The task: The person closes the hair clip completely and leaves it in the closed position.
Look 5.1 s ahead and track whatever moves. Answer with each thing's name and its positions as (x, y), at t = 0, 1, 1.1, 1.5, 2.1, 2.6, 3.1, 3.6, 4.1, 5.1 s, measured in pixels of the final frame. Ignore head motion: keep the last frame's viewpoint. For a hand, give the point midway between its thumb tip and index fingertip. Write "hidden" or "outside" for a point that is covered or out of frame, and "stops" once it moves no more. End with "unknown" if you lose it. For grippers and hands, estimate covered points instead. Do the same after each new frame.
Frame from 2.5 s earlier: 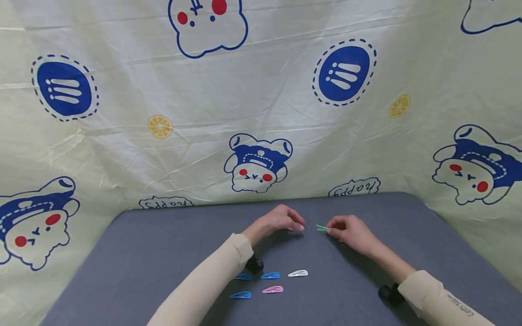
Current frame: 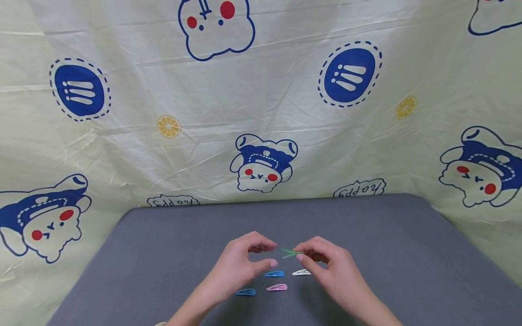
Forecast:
green snap hair clip: (291, 254) (290, 274) (289, 275) (285, 277) (286, 279) (287, 277) (288, 275) (287, 273) (297, 269) (306, 274)
left hand: (287, 253) (294, 273) (294, 275) (290, 278) (288, 279) (290, 280) (294, 280) (292, 278) (299, 272) (306, 278)
right hand: (304, 253) (302, 271) (301, 273) (299, 276) (299, 274) (301, 272) (303, 268) (303, 267) (307, 265) (317, 273)

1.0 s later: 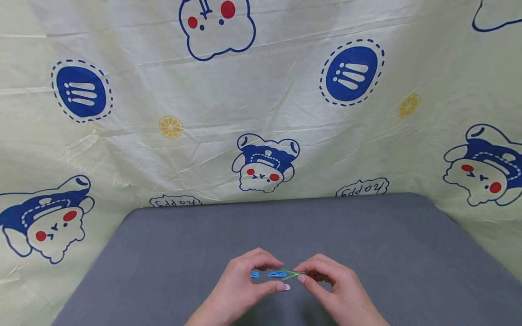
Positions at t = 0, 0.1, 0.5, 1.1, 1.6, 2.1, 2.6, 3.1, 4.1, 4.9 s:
green snap hair clip: (292, 274) (291, 276) (288, 278) (288, 279) (289, 278) (291, 275) (290, 273) (299, 270) (308, 274) (309, 280)
left hand: (296, 273) (297, 276) (292, 278) (290, 280) (292, 281) (296, 280) (295, 278) (301, 272) (308, 278) (309, 282)
right hand: (304, 272) (303, 273) (302, 276) (302, 275) (303, 273) (306, 268) (305, 268) (310, 265) (320, 273) (319, 279)

